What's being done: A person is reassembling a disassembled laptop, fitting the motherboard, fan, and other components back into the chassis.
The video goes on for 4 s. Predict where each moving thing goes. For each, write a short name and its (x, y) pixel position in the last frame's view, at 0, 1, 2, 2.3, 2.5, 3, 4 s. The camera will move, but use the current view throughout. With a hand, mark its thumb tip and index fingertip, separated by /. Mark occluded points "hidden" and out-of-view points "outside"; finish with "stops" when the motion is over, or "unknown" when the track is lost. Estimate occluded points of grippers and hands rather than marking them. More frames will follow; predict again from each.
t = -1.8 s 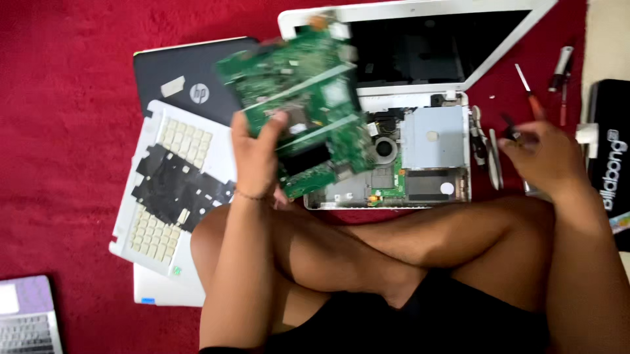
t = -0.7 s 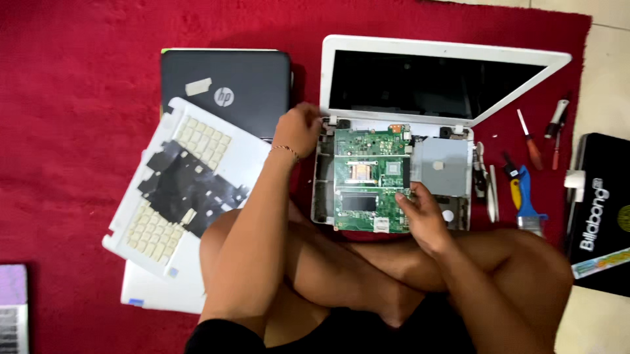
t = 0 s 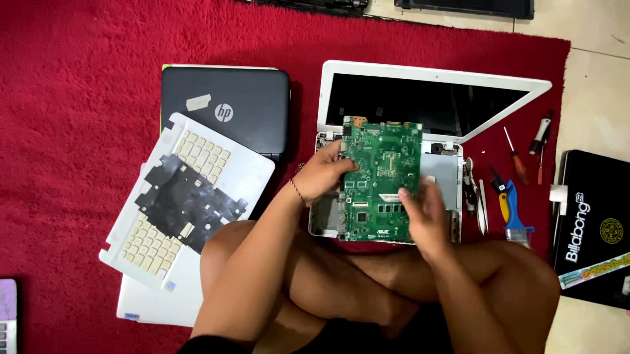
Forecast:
green laptop motherboard: (380, 181) (356, 199) (353, 187) (352, 188) (350, 185) (349, 185) (345, 188)
left hand: (351, 169)/(358, 158) (331, 109)/(332, 102) (330, 110)/(332, 102) (331, 109)/(333, 103) (331, 110)/(333, 103) (328, 114)/(328, 103) (329, 106)/(331, 103)
right hand: (399, 190)/(407, 179) (385, 207)/(387, 204) (368, 199)/(373, 198) (364, 193)/(372, 195) (363, 189)/(368, 192) (355, 197)/(380, 190) (352, 144)/(353, 144)

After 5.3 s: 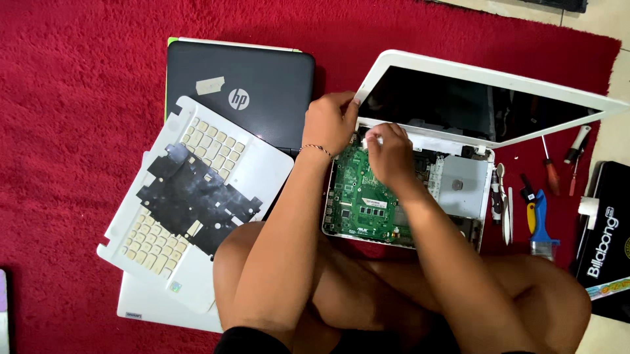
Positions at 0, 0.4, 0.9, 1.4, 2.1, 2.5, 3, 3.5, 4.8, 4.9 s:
silver optical drive: (460, 186) (460, 186) (460, 186) (460, 186) (460, 186) (460, 186) (460, 186) (460, 186) (465, 189) (472, 191)
left hand: (356, 105)/(359, 100) (349, 111)/(356, 87) (347, 110)/(357, 91) (330, 150)/(326, 147) (390, 185)/(385, 179) (381, 218)/(383, 220) (381, 221)/(396, 213) (372, 224)/(395, 212) (379, 221)/(398, 209) (379, 221)/(399, 209)
right hand: (371, 137)/(371, 136) (371, 175)/(385, 156) (374, 198)/(394, 178) (391, 199)/(402, 185) (409, 199)/(422, 173) (414, 209)/(414, 175) (410, 207)/(413, 178) (409, 207)/(408, 179) (432, 187)/(473, 168) (433, 188)/(474, 169)

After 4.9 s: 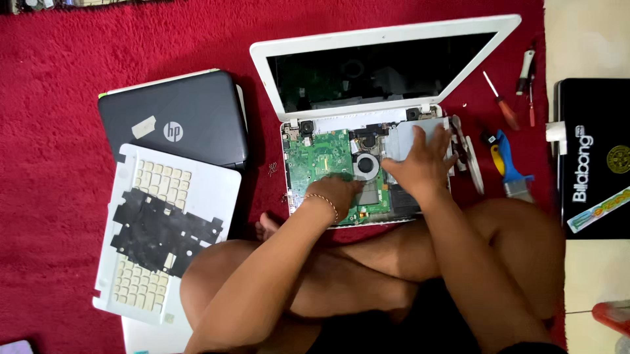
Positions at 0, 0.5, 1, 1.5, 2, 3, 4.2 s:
right hand: (382, 158)/(418, 128) (364, 179)/(380, 158) (364, 183)/(369, 153) (371, 182)/(379, 154) (364, 181)/(368, 155) (376, 136)/(378, 136) (390, 159)/(387, 146)

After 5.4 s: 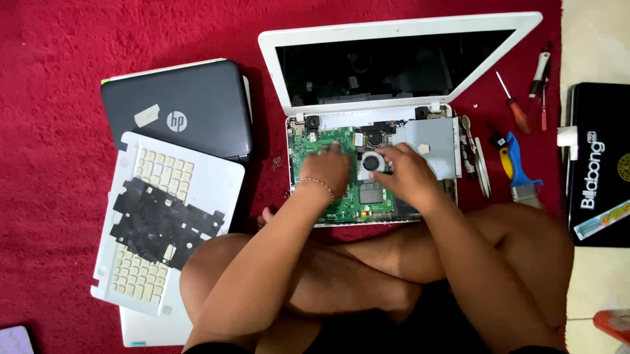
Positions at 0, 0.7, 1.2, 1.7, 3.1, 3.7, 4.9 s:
black and silver precision screwdriver: (467, 152) (467, 152) (467, 152) (467, 152) (467, 152) (461, 131) (467, 134)
left hand: (341, 173)/(347, 167) (342, 168)/(347, 142) (340, 162)/(350, 141) (335, 163)/(346, 156) (357, 197)/(359, 169) (362, 189)/(360, 169) (295, 179)/(287, 180)
right hand: (376, 176)/(378, 152) (360, 128)/(362, 125) (371, 144)/(370, 136) (370, 178)/(369, 162) (406, 161)/(394, 146) (464, 139)/(467, 127) (452, 136)/(464, 145)

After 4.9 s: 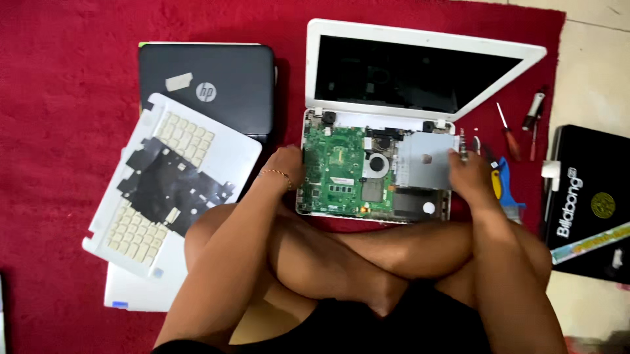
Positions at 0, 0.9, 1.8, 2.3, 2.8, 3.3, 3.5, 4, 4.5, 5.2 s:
black and silver precision screwdriver: (464, 149) (469, 152) (414, 162) (418, 159) (413, 163) stops
left hand: (302, 166)/(294, 166) (264, 144)/(272, 143) (287, 164)/(293, 162) (295, 154)/(295, 157) (302, 150)/(301, 156) (283, 159)/(279, 166) (275, 169)/(284, 160) (284, 166)/(292, 163) (285, 173)/(291, 165) (291, 165)/(283, 167)
right hand: (450, 149)/(459, 161) (454, 150)/(460, 157) (416, 170)/(416, 156) (422, 169)/(423, 156) (420, 169)/(422, 161) (414, 171)/(420, 164) (414, 168)/(421, 162) stops

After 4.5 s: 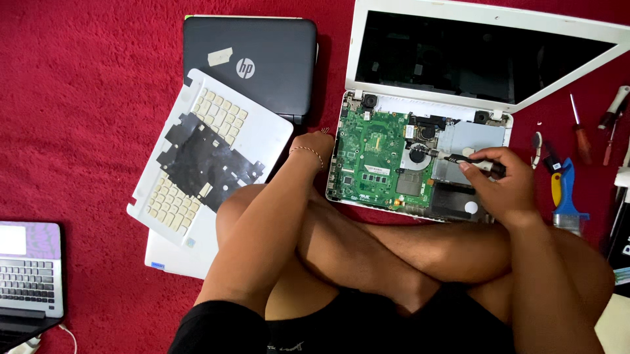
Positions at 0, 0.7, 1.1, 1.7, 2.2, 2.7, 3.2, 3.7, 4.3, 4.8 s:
black and silver precision screwdriver: (458, 158) (458, 159) (460, 158) (457, 162) (454, 164) (445, 164) (448, 168) (436, 133) (387, 93) (384, 93)
left hand: (320, 158)/(326, 151) (326, 151)/(318, 152) (338, 132)/(319, 148) (385, 143)/(389, 135) (377, 141)/(385, 131) (375, 144)/(383, 132) (378, 152)/(386, 141) (339, 109)/(338, 57) (342, 110)/(348, 54) (343, 108)/(351, 52)
right hand: (465, 163)/(472, 159) (465, 162)/(472, 158) (467, 163)/(478, 154) (463, 167)/(486, 168) (459, 166)/(478, 170) (453, 168)/(472, 171) (457, 171)/(478, 173) (429, 129)/(444, 125) (382, 98)/(391, 89) (378, 97)/(387, 89)

